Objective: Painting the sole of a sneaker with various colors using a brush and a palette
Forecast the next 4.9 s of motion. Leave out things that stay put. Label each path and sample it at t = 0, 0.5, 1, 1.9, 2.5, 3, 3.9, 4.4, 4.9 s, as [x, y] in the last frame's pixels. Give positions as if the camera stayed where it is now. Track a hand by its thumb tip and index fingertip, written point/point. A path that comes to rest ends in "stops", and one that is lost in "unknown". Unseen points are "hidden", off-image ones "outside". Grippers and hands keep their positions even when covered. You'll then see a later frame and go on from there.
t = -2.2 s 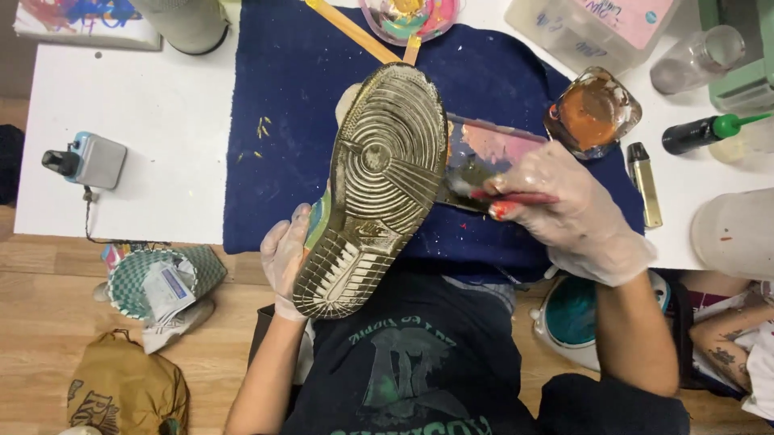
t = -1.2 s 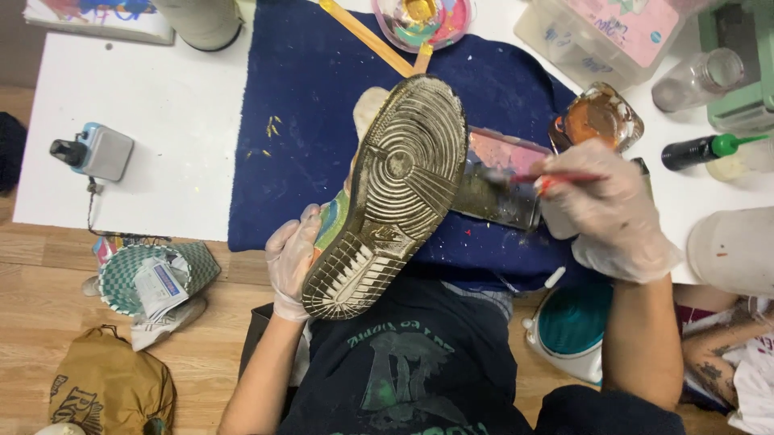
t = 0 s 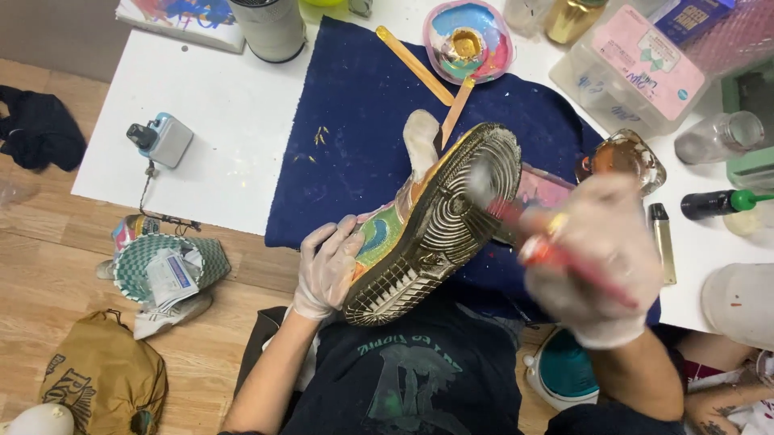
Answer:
red-handled paintbrush: [547, 239] [519, 292] [576, 263] [591, 220] [564, 224] [590, 216] [662, 197] [614, 197] [563, 233]
left hand: [355, 264]/[359, 229] [348, 264]/[359, 231] [362, 261]/[359, 229] [348, 258]/[349, 231] [357, 249]/[352, 226] [350, 244]/[349, 232] [350, 251]/[353, 224] [351, 254]/[346, 224] [358, 250]/[355, 222]
right hand: [545, 244]/[558, 232] [531, 282]/[541, 268] [582, 271]/[571, 258] [587, 203]/[589, 208] [575, 211]/[573, 212] [603, 205]/[599, 204] [716, 180]/[704, 183] [605, 188]/[613, 177] [578, 214]/[581, 202]

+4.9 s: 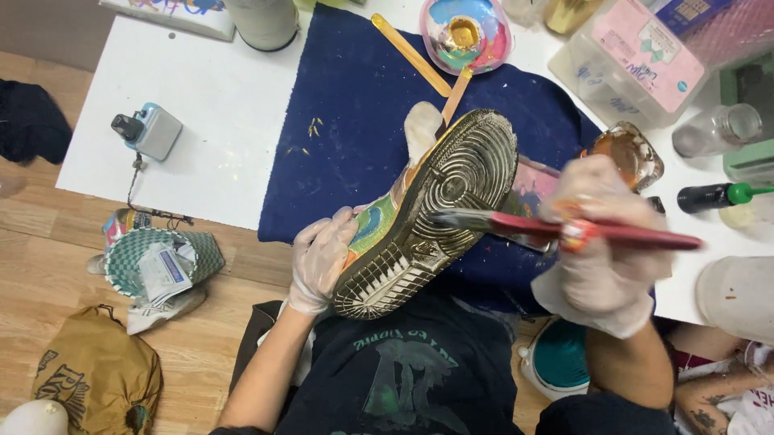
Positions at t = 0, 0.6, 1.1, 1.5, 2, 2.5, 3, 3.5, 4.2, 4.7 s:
painted sneaker: [424, 216] [421, 217] [410, 221] [408, 221] [405, 221] [405, 216] [407, 216] [405, 217] [411, 219] [414, 216]
red-handled paintbrush: [564, 230] [584, 183] [557, 202] [569, 173] [534, 186] [484, 264] [486, 261] [522, 208] [531, 266] [572, 202]
left hand: [354, 246]/[351, 217] [354, 247]/[353, 216] [345, 235]/[350, 224] [349, 237]/[355, 227] [342, 232]/[342, 228] [339, 237]/[327, 232] [342, 237]/[335, 227] [337, 235]/[327, 233] [346, 227]/[339, 243] [333, 226]/[332, 235]
right hand: [579, 210]/[583, 198] [594, 185]/[603, 169] [535, 223]/[542, 220] [556, 169]/[552, 162] [535, 188]/[516, 183] [514, 243]/[491, 243] [482, 259]/[474, 231] [605, 194]/[540, 195] [537, 267]/[523, 245] [587, 207]/[581, 202]

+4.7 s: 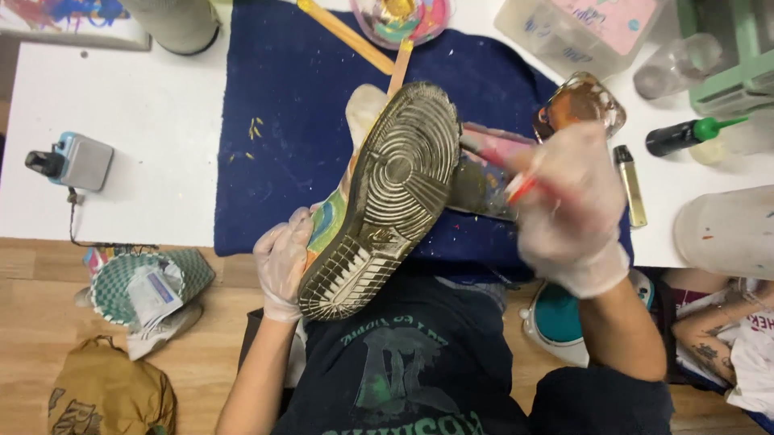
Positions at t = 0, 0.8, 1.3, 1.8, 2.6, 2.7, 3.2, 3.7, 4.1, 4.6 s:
red-handled paintbrush: [514, 169] [559, 165] [532, 176] [527, 177] [507, 152] [508, 156] [524, 140] [567, 142] [566, 149] [526, 154]
left hand: [297, 226]/[297, 236] [289, 227]/[279, 248] [294, 227]/[281, 249] [305, 224]/[285, 253] [304, 224]/[284, 252] [307, 224]/[287, 252] [307, 227]/[287, 252] [307, 226]/[294, 252] stops
right hand: [529, 173]/[524, 167] [568, 146]/[569, 152] [548, 155]/[547, 161] [540, 156]/[532, 161] [519, 131]/[508, 140] [517, 134]/[508, 144] [530, 111]/[514, 132] [611, 94]/[589, 123] [625, 99]/[597, 132] [535, 119]/[523, 151]

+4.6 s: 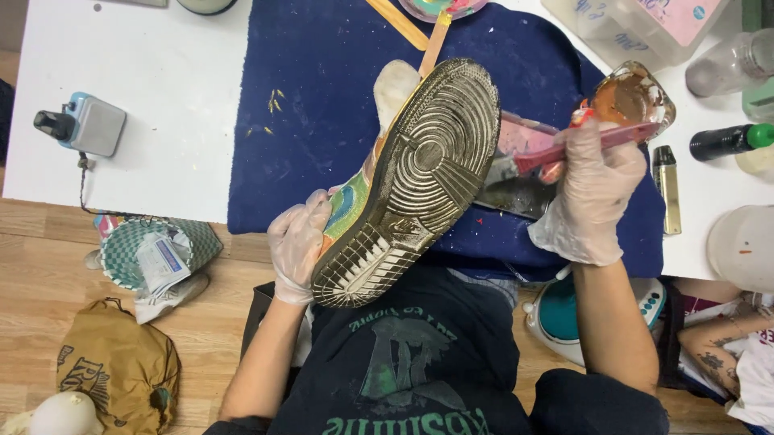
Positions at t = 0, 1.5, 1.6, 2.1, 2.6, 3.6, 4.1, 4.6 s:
red-handled paintbrush: [566, 150] [590, 164] [576, 171] [602, 164] [551, 196] [499, 262] [481, 250] [508, 187]
left hand: [322, 212]/[311, 233] [306, 212]/[310, 216] [303, 209]/[313, 209] [322, 219]/[314, 225] [333, 224]/[327, 221] [317, 216]/[310, 229] [316, 214]/[306, 233] [323, 217]/[311, 234]
right hand: [582, 113]/[563, 146] [582, 134]/[585, 156] [574, 140]/[580, 161] [648, 158]/[630, 144] [569, 196]/[578, 183] [468, 274]/[485, 241] [455, 255]/[464, 218] [484, 171]/[496, 157]

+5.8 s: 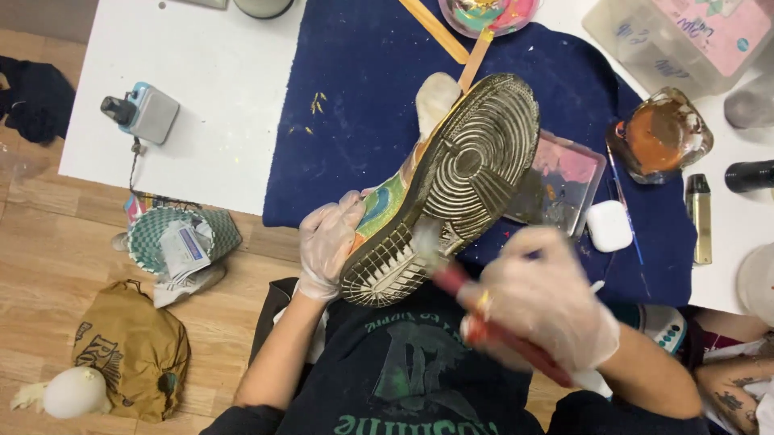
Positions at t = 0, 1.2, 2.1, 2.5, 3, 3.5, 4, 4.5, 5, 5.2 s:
painted sneaker: [437, 193] [445, 196] [447, 195] [444, 214] [376, 139] [372, 125] [397, 207] [399, 241] [394, 235] [403, 233]
red-handled paintbrush: [487, 312] [504, 280] [483, 345] [636, 350] [641, 345] [649, 271] [591, 247] [510, 264] [557, 224] [473, 297]
left hand: [356, 216]/[345, 227] [353, 235]/[368, 208] [368, 246]/[368, 210] [352, 258]/[357, 265] [369, 223]/[344, 215] [351, 200]/[356, 199] [345, 268]/[326, 227] [359, 279]/[329, 240] [347, 274]/[319, 227] [367, 299]/[328, 235]
right hand: [493, 309]/[481, 286] [500, 283]/[494, 269] [500, 336]/[511, 324] [655, 386]/[648, 360] [683, 376]/[662, 350] [704, 294]/[669, 265] [641, 252]/[621, 241] [504, 235]/[502, 204] [547, 223]/[537, 234] [465, 285]/[464, 271]

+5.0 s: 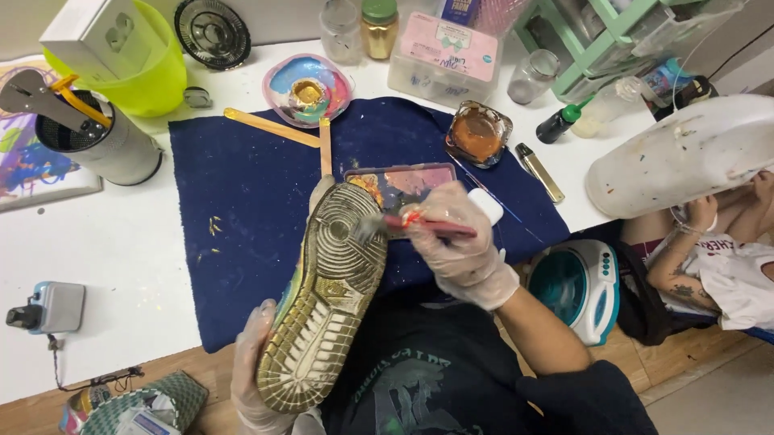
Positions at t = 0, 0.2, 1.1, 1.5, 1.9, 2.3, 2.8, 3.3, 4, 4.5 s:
painted sneaker: [324, 296] [331, 291] [322, 277] [326, 249] [331, 245] [329, 242] [334, 245] [338, 248] stops
red-handled paintbrush: [417, 225] [395, 308] [493, 198] [476, 194] [480, 182] [482, 183] [468, 200] [431, 231] [401, 315] [435, 272]
left hand: [299, 351]/[255, 322] [331, 364]/[265, 325] [332, 340]/[266, 285] [340, 312]/[246, 276] [339, 312]/[250, 261] [339, 312]/[252, 261] [337, 314]/[270, 262] [341, 318]/[274, 265] stops
right hand: [409, 228]/[411, 238] [384, 302]/[379, 293] [490, 188]/[480, 201] [466, 178]/[472, 186] [468, 163]/[471, 173] [471, 164]/[473, 172] [475, 176]/[472, 183] [455, 204]/[446, 209] [392, 295]/[393, 308] [430, 246]/[429, 250]

